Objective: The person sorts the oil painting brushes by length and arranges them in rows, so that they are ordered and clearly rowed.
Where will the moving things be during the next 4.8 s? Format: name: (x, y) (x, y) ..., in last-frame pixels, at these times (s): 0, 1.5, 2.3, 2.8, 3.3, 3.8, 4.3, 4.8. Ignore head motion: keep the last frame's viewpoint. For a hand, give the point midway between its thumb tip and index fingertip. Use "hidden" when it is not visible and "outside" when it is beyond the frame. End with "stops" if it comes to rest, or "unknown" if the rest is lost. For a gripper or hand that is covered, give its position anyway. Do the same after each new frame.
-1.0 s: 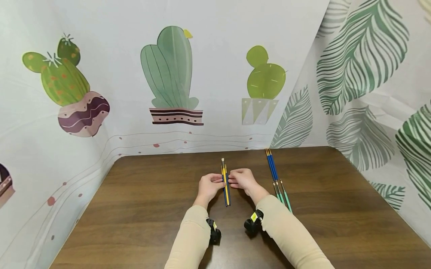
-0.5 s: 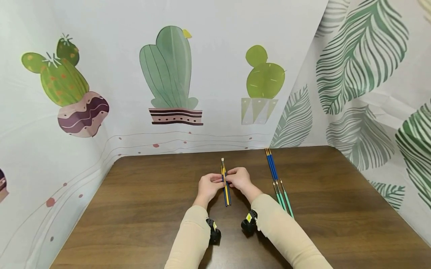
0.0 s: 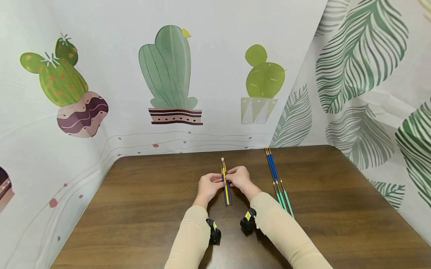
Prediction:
short blue paintbrush: (229, 187) (246, 181) (259, 177) (266, 174) (273, 168) (278, 164) stops
right hand: (227, 176) (245, 172) (259, 167) (267, 163) (274, 162) stops

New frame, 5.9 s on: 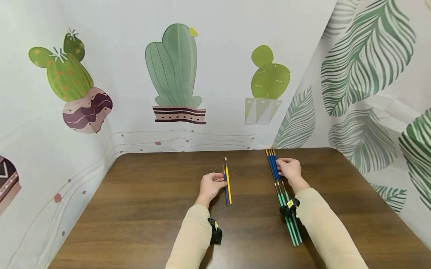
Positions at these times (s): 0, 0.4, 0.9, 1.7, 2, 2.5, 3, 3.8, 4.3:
long yellow paintbrush: (228, 182) (228, 181) (228, 181) (227, 181) (227, 181) (228, 181) (232, 180) (247, 181) (258, 182)
right hand: (280, 160) (264, 163) (244, 168) (230, 171) (227, 172) (227, 173) (231, 172) (246, 173) (257, 174)

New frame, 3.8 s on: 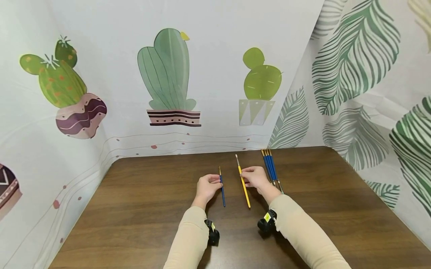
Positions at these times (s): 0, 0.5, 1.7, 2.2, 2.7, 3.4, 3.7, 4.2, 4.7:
long yellow paintbrush: (243, 182) (254, 182) (282, 190) (290, 198) (294, 206) (289, 208) stops
short blue paintbrush: (222, 187) (222, 187) (222, 187) (222, 187) (222, 187) (223, 186) (222, 183) (223, 180) (233, 175)
left hand: (222, 181) (222, 181) (222, 181) (223, 181) (224, 181) (224, 183) (222, 182) (222, 180) (232, 174)
right hand: (242, 174) (253, 174) (281, 181) (288, 189) (291, 197) (289, 200) stops

